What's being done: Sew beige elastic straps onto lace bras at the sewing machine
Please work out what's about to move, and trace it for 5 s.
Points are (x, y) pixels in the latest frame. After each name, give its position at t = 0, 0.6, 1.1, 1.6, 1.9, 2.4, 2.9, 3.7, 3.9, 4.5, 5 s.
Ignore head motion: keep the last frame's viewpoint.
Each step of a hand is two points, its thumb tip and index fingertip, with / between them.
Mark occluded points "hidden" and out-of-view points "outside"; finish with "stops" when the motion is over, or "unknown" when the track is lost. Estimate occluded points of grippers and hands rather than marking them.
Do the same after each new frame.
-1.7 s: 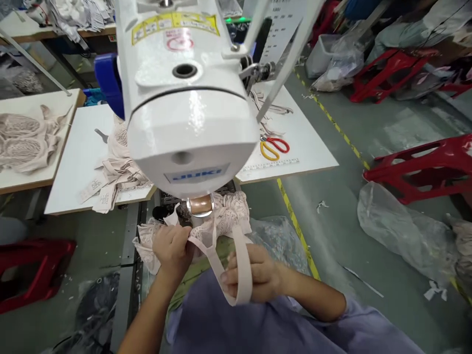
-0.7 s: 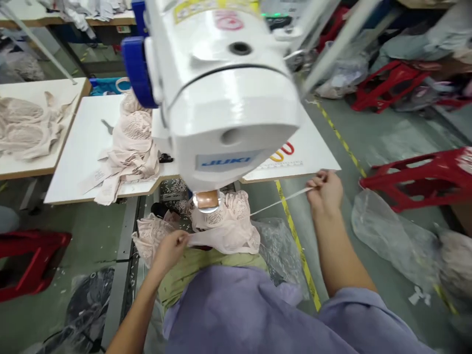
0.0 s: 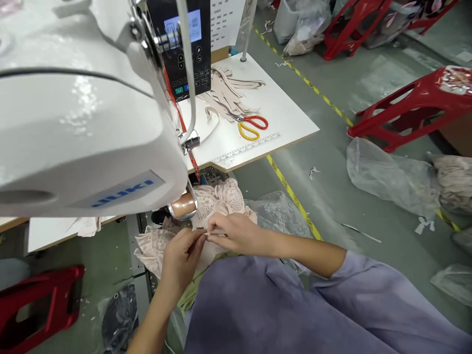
beige lace bra with straps: (220, 208) (219, 214) (221, 210) (216, 214) (218, 211) (213, 224) (214, 233) (212, 236) (211, 228) (207, 227) (203, 229)
left hand: (203, 238)/(207, 234) (191, 241)/(197, 235) (191, 247)/(197, 245) (194, 235)/(194, 240) (191, 237)/(195, 236) (186, 236)/(192, 234) (195, 238)/(199, 234) (194, 228)/(195, 231) (182, 220)/(182, 217) (168, 225)/(184, 213) (171, 224)/(180, 209)
right hand: (210, 237)/(209, 230) (209, 235)/(207, 236) (206, 255)/(203, 259) (201, 243)/(199, 249) (203, 245)/(203, 254) (202, 227)/(197, 230) (209, 228)/(203, 235) (202, 223)/(200, 227) (193, 208)/(202, 213) (190, 203)/(200, 206) (188, 208)/(187, 203)

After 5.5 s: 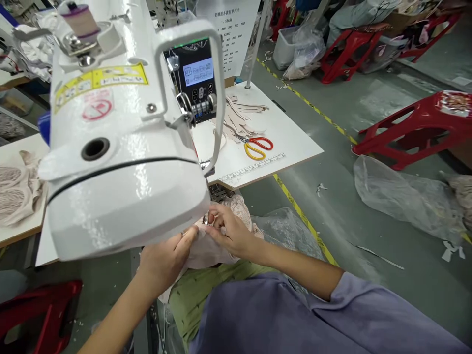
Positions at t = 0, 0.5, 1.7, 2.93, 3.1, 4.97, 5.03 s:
beige lace bra with straps: (214, 246) (221, 240) (221, 235) (205, 254) (207, 253) (237, 236) (233, 237)
right hand: (207, 229)/(200, 212) (205, 213)/(190, 208) (203, 211)/(190, 210) (168, 294)/(164, 276) (167, 255)/(168, 257) (252, 146)/(253, 138) (252, 143)/(253, 137)

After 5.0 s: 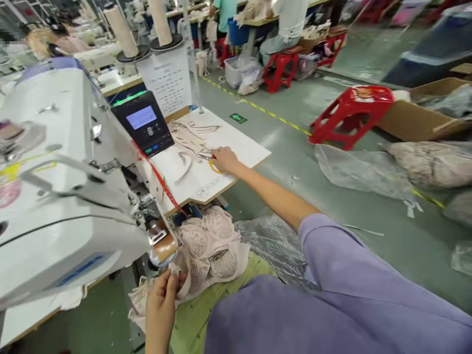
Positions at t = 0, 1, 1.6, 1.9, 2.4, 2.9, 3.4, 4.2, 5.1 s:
beige lace bra with straps: (208, 253) (195, 263) (194, 255) (192, 255) (194, 251) (193, 257) (201, 260) (193, 262) (191, 254)
red and yellow handled scissors: (213, 161) (226, 263) (199, 281) (206, 283) (197, 285) (214, 278) (210, 178) (214, 175) (214, 175)
left hand: (178, 272)/(179, 270) (168, 274)/(177, 273) (173, 278)/(179, 284) (165, 277)/(172, 288) (168, 275)/(175, 283) (161, 277)/(167, 277) (156, 281)/(163, 276) (171, 265)/(172, 257) (168, 263)/(165, 249)
right hand: (213, 162)/(213, 156) (243, 268)/(227, 250) (211, 285)/(200, 272) (225, 295)/(205, 272) (205, 294)/(194, 272) (220, 280)/(211, 268) (215, 183)/(212, 177) (171, 236)/(175, 233) (160, 225)/(159, 225)

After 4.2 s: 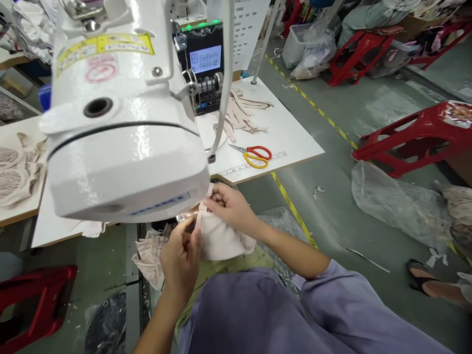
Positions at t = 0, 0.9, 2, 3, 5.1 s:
beige lace bra with straps: (221, 234) (219, 226) (217, 221) (217, 235) (255, 239)
left hand: (197, 230)/(196, 223) (191, 227)/(189, 214) (189, 226)/(190, 215) (188, 237)/(186, 225) (245, 239)/(242, 242)
right hand: (204, 202)/(206, 201) (193, 188)/(191, 188) (196, 187)/(195, 188) (210, 212)/(211, 214) (263, 263)/(257, 255)

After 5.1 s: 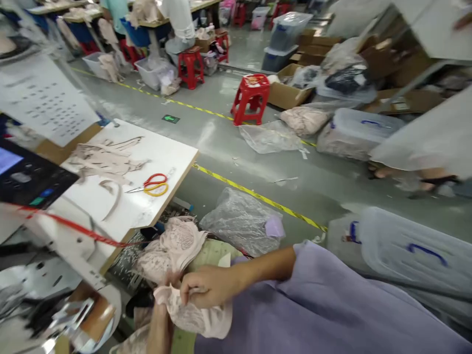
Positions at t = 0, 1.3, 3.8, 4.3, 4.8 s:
beige lace bra with straps: (184, 280) (164, 341) outside outside (129, 333)
left hand: (171, 296)/(183, 289) (140, 344)/outside (93, 353)/(103, 328) outside/(103, 330) (95, 353)/(105, 334)
right hand: (199, 300)/(189, 300) (150, 318)/(167, 321) unknown

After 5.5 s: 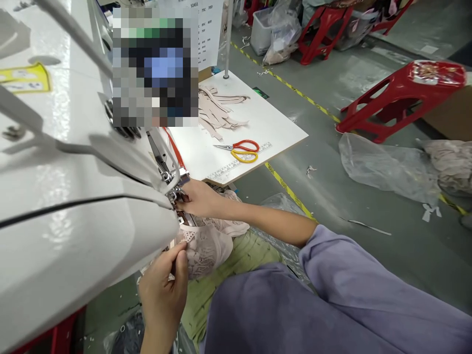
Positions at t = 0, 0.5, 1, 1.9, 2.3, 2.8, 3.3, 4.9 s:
beige lace bra with straps: (208, 244) (206, 243) (211, 239) (213, 235) (211, 237) (208, 240) (214, 238) (229, 223)
left hand: (180, 254)/(184, 246) (177, 254)/(168, 240) (205, 248)/(192, 229) (200, 245)/(192, 222) (193, 246)/(178, 229) (190, 243)/(165, 233) (193, 241)/(159, 229) unknown
right hand: (176, 203)/(173, 202) (179, 201)/(176, 201) (179, 205)/(179, 203) (178, 200)/(174, 199) (177, 200)/(174, 199) (192, 209)/(191, 206) (194, 224)/(197, 212) (233, 246)/(229, 242)

